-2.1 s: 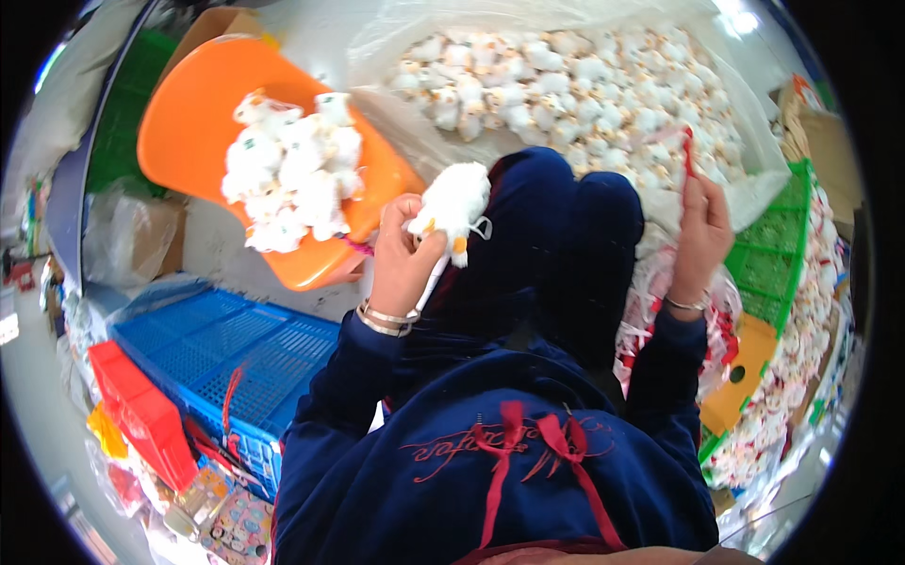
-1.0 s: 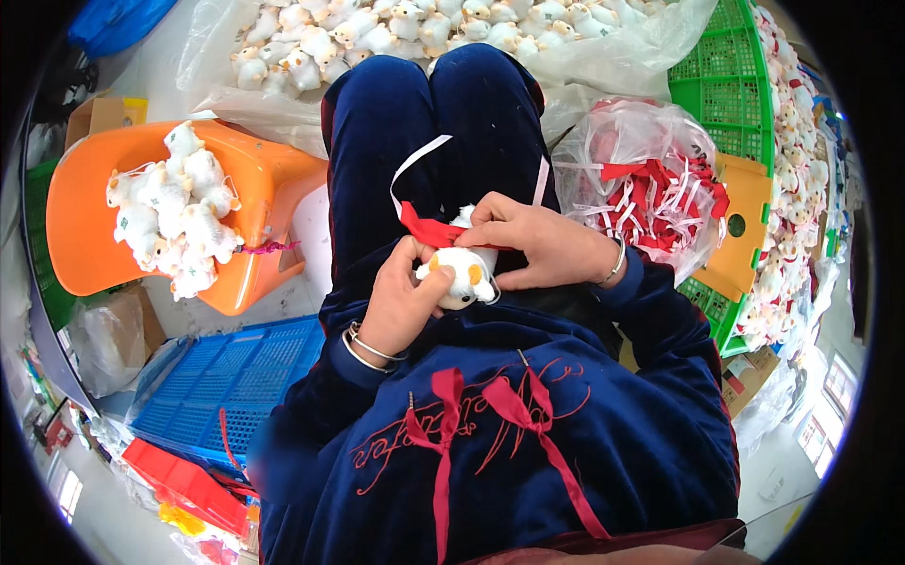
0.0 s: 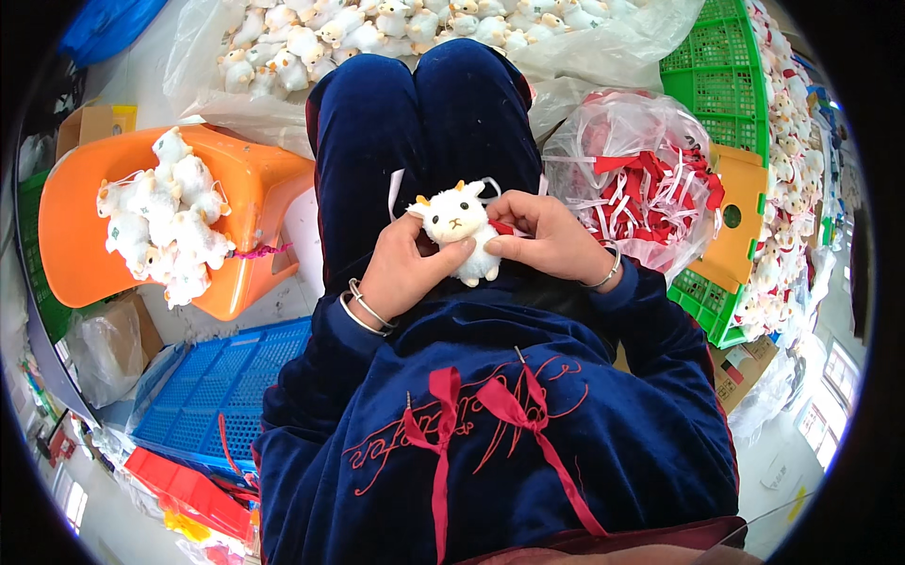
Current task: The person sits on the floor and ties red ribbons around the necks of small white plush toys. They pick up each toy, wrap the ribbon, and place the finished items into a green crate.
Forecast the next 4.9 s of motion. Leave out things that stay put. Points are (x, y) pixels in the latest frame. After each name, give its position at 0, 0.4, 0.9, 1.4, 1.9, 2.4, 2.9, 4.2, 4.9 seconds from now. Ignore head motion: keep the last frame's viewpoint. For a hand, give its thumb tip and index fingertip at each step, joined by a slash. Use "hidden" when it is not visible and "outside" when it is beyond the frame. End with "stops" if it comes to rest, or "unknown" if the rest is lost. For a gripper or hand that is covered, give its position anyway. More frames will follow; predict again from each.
small white plush goat toy: (461, 230) (465, 221) (469, 228) (463, 224) (473, 229) (467, 222) (466, 217) (470, 208) (472, 207)
red ribbon scarf with white ties: (498, 227) (495, 215) (499, 227) (434, 240) (442, 247) (446, 235) (465, 227) (478, 208) (470, 212)
left hand: (471, 248)/(457, 220) (476, 233)/(452, 220) (482, 245)/(447, 223) (469, 234)/(441, 235) (481, 252)/(449, 240) (478, 236)/(450, 230) (470, 235)/(445, 234) (481, 222)/(487, 203) (471, 225)/(470, 213)
right hand: (486, 248)/(489, 229) (511, 219)/(514, 215) (516, 230)/(516, 228) (499, 225)/(500, 220) (506, 230)/(507, 224) (494, 230)/(495, 223) (486, 233)/(489, 226) (486, 224)/(479, 212) (488, 203)/(485, 199)

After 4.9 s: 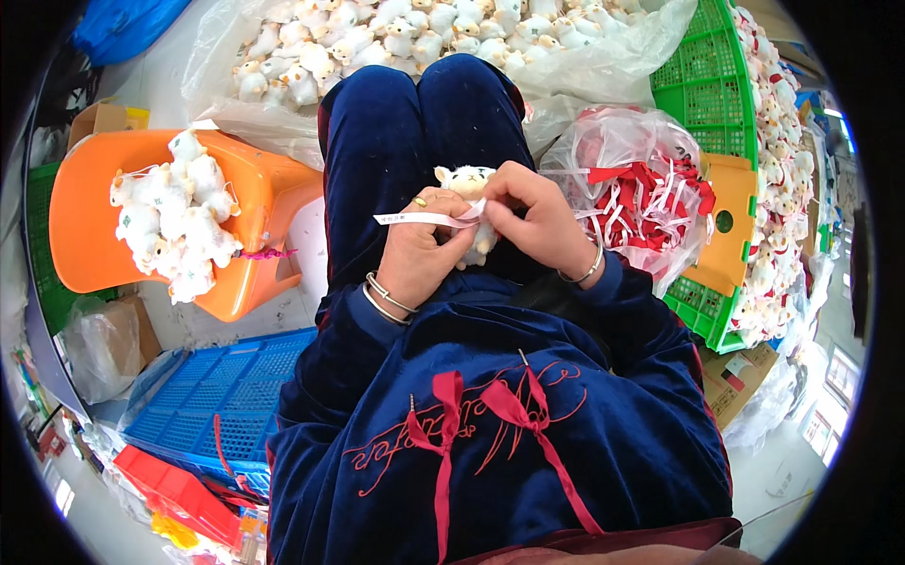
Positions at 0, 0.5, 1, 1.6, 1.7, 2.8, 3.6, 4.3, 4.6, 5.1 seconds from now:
right hand: (487, 206)/(485, 203) (493, 206)/(489, 184) (490, 185)/(485, 183) (501, 159)/(501, 161) (504, 158)/(504, 159) (474, 207)/(478, 194) (494, 216)/(495, 222) (481, 206)/(481, 189) (482, 218)/(473, 205) (512, 193)/(521, 207)

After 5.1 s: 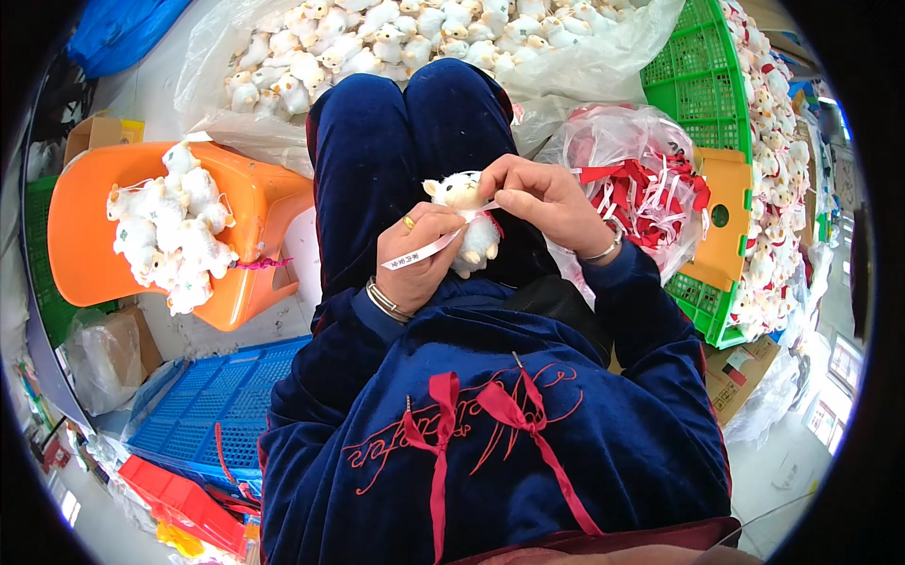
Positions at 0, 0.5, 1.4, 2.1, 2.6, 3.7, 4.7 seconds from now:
red ribbon scarf with white ties: (470, 213) (457, 221) (470, 220) (471, 219) (476, 214) (483, 216) (490, 218)
left hand: (461, 230)/(460, 223) (440, 236)/(444, 228) (467, 233)/(467, 230) (465, 233)/(468, 224) (470, 223)/(470, 216) (471, 227)/(473, 224) (477, 230)/(479, 222)
right hand: (501, 196)/(510, 210) (478, 214)/(494, 213) (478, 227)/(474, 214) (478, 222)/(476, 218) (484, 216)/(483, 216) (502, 221)/(498, 234) (491, 208)/(489, 206)

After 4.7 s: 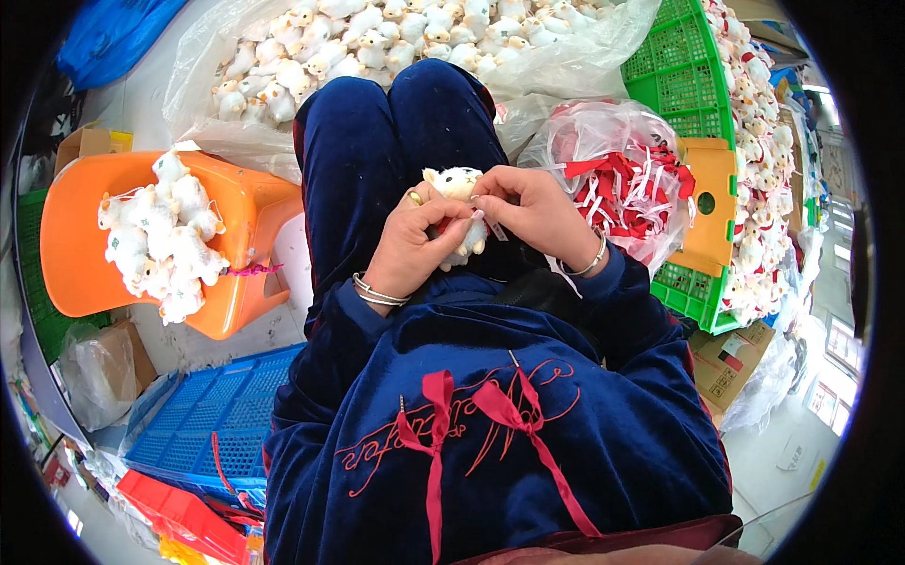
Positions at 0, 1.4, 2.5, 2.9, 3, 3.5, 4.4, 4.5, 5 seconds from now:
left hand: (466, 226)/(467, 218) (465, 210)/(460, 211) (460, 223)/(463, 214) (455, 223)/(455, 218) (456, 223)/(455, 217) (449, 226)/(446, 221) stops
right hand: (478, 203)/(476, 202) (479, 218)/(484, 210) (473, 223)/(480, 210) (479, 223)/(481, 211) (481, 222)/(483, 211) (502, 208)/(504, 210) (495, 236)/(490, 229) (500, 207)/(489, 212) (513, 188)/(511, 188)

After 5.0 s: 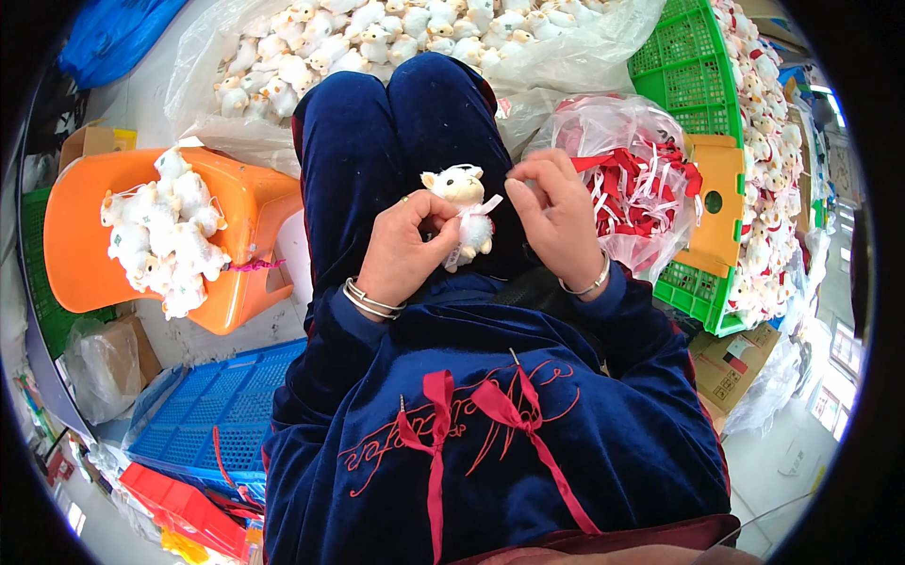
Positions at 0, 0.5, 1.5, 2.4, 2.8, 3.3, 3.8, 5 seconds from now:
small white plush goat toy: (464, 212) (465, 211) (465, 213) (463, 213) (460, 215) (459, 213) (442, 201) (392, 102)
red ribbon scarf with white ties: (471, 210) (468, 210) (471, 210) (469, 213) (461, 212) (462, 219) (443, 209) (405, 114)
left hand: (456, 226)/(449, 220) (456, 224)/(450, 220) (455, 225)/(450, 220) (454, 225)/(447, 217) (426, 201)/(439, 207) (456, 234)/(440, 235) (447, 230)/(422, 226) (386, 122)/(402, 132)
right hand: (514, 184)/(513, 184) (501, 203)/(496, 203) (507, 204)/(491, 171) (485, 206)/(493, 209) (492, 201)/(496, 205) (482, 212)/(486, 213) (461, 203)/(468, 198) (425, 111)/(431, 115)

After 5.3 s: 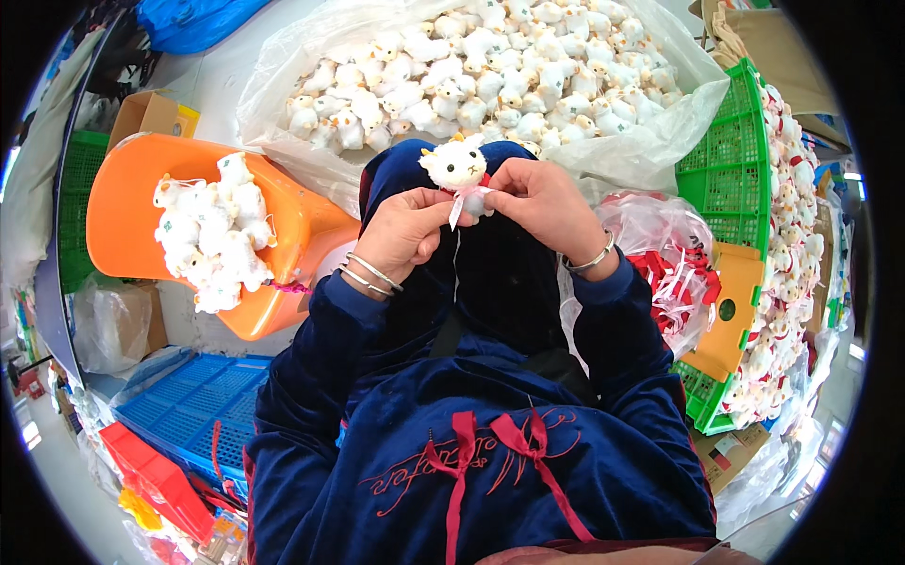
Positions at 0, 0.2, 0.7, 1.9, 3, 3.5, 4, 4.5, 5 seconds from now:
left hand: (454, 200)/(461, 207) (449, 194)/(457, 199) (443, 188)/(460, 204) (460, 196)/(463, 212) (450, 209)/(450, 207) (442, 199)/(453, 202) (467, 191)/(454, 205) (473, 192)/(452, 204) (476, 193)/(450, 205)
right hand: (488, 197)/(495, 197) (487, 200)/(496, 202) (487, 193)/(490, 196) (469, 203)/(482, 195) (463, 202)/(487, 188) (465, 205)/(489, 188) (483, 200)/(488, 192) (492, 214)/(489, 206) (491, 214)/(495, 203)

